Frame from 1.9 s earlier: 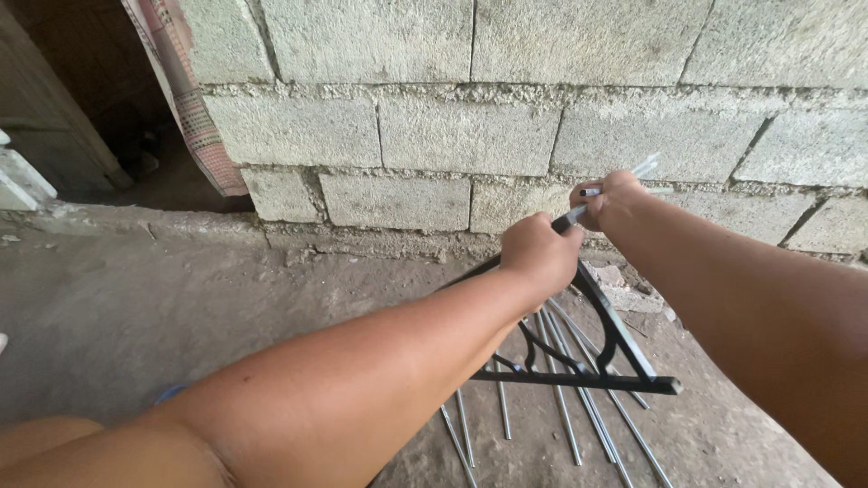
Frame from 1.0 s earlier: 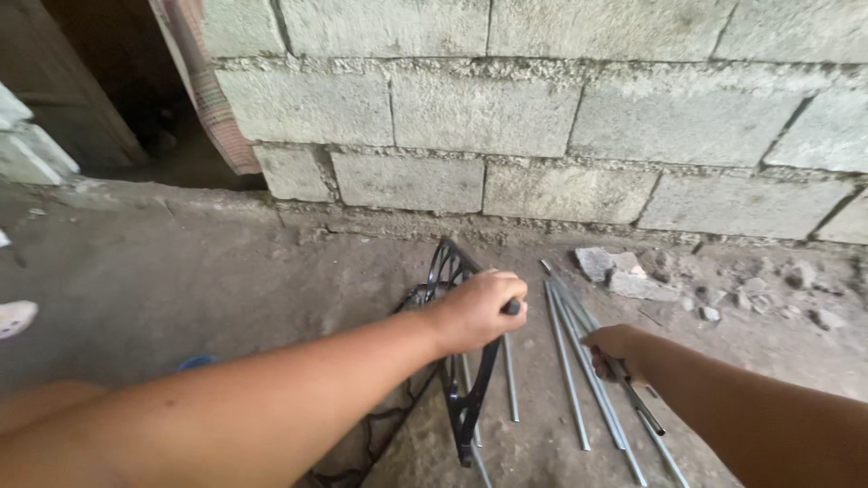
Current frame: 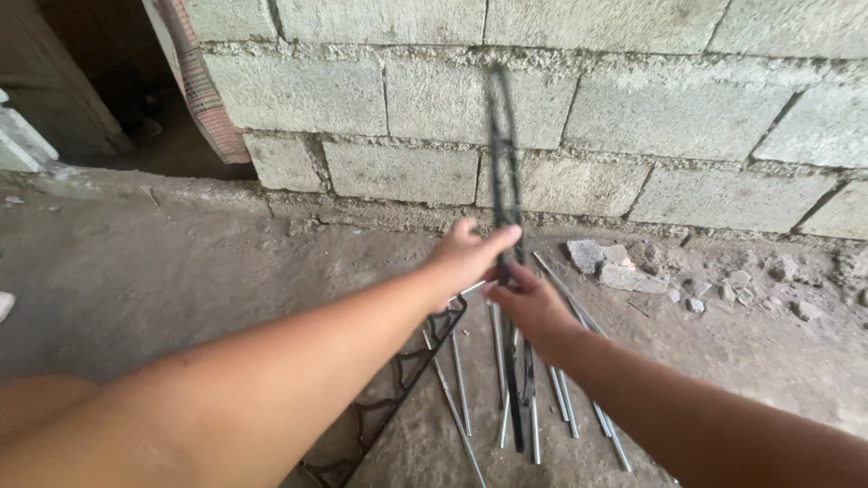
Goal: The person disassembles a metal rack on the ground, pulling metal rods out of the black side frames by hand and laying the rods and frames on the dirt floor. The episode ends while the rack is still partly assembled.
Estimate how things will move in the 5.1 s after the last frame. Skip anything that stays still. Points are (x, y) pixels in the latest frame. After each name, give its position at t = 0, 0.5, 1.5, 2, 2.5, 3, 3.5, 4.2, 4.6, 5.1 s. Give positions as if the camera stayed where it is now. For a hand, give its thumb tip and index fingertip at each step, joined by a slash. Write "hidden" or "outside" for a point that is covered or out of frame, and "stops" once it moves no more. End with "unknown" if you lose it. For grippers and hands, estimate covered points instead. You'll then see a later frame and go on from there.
black side frame: (509, 258) (451, 212) (363, 215) (379, 137) (465, 131) (436, 131) (407, 180) (435, 228) (406, 235) (393, 239)
black side frame: (387, 393) (387, 393) (387, 393) (387, 393) (387, 393) (495, 288) (553, 191) (546, 228) (546, 235) (559, 233)
left hand: (508, 234)/(479, 233) (456, 229)/(455, 212) (364, 233)/(364, 248) (373, 163)/(375, 183) (446, 114)/(448, 137) (421, 123)/(423, 139) (395, 213)/(395, 232) (425, 180)/(420, 179) (401, 156)/(390, 154) (382, 147)/(387, 155)
right hand: (489, 296)/(484, 284) (515, 262)/(510, 263) (499, 345)/(498, 347) (517, 310)/(511, 313) (542, 287)/(557, 295) (569, 254)/(591, 249) (631, 226)/(647, 210) (604, 212)/(608, 231) (617, 217)/(614, 224) (624, 214)/(622, 222)

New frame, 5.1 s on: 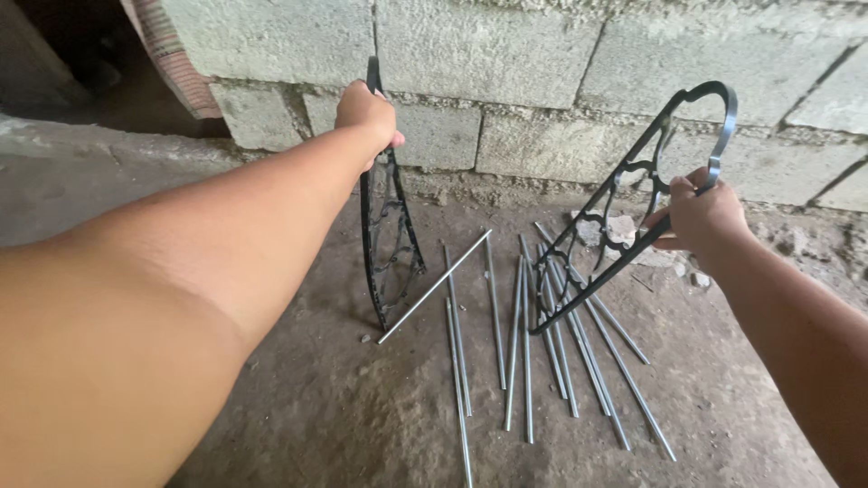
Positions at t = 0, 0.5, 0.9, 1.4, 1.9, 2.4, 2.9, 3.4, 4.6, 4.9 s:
black side frame: (387, 210) (426, 221) (409, 202) (384, 195) (383, 180) (416, 178) (395, 186) (355, 198) stops
black side frame: (627, 210) (629, 253) (633, 223) (635, 219) (562, 270) (524, 308) stops
silver metal rod: (514, 343) (514, 343) (514, 343) (514, 343) (514, 343) (536, 296) (513, 296) (429, 248) (445, 230) (445, 228)
left hand: (373, 93)/(380, 104) (457, 127)/(460, 138) (427, 70)/(419, 75) (377, 59)/(371, 70) (355, 67)/(366, 106) (384, 79)/(386, 95) (365, 89)/(366, 108) (335, 87)/(349, 119) (321, 65)/(353, 119) (318, 66)/(350, 124)
right hand: (674, 183)/(669, 194) (656, 204)/(645, 209) (661, 183)/(650, 184) (678, 231)/(670, 238) (637, 320)/(622, 339) (581, 342)/(592, 336) (550, 340)/(558, 337) (490, 298)/(492, 299) (520, 264)/(522, 269) (518, 259)/(522, 268)

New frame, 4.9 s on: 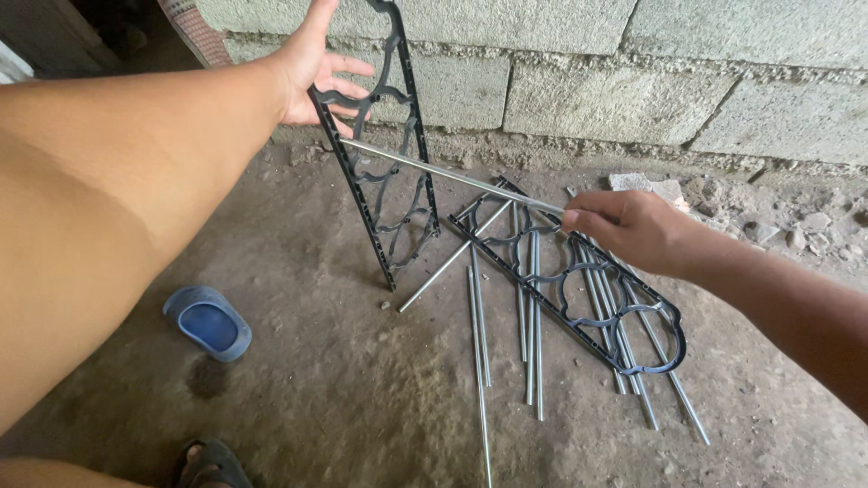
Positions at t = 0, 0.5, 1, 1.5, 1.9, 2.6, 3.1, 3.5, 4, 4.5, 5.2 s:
black side frame: (380, 149) (380, 149) (378, 151) (378, 154) (383, 156) (395, 155) (389, 149) (395, 152) (383, 157) (389, 187) (380, 148)
silver metal rod: (477, 184) (489, 171) (490, 158) (480, 153) (461, 164) (477, 168) (478, 166) (507, 184) (486, 162) (511, 184) (573, 143)
left hand: outside/(370, 71) outside/(363, 69) outside/(362, 68) outside/(354, 70) outside/(360, 75) (368, 75)/(373, 106) (366, 104)/(376, 130) (373, 99)/(384, 130) (347, 70)/(368, 103) (458, 164)/(413, 174) (507, 154)/(479, 166)
right hand: (563, 218)/(567, 231) (570, 202)/(572, 190) (578, 181)/(583, 168) (564, 181)/(567, 173) (549, 193)/(551, 209) (557, 183)/(562, 195) (541, 187)/(542, 197) (548, 189)/(555, 226) (552, 171)/(562, 195) (567, 188)/(577, 217) (697, 339)/(676, 354)

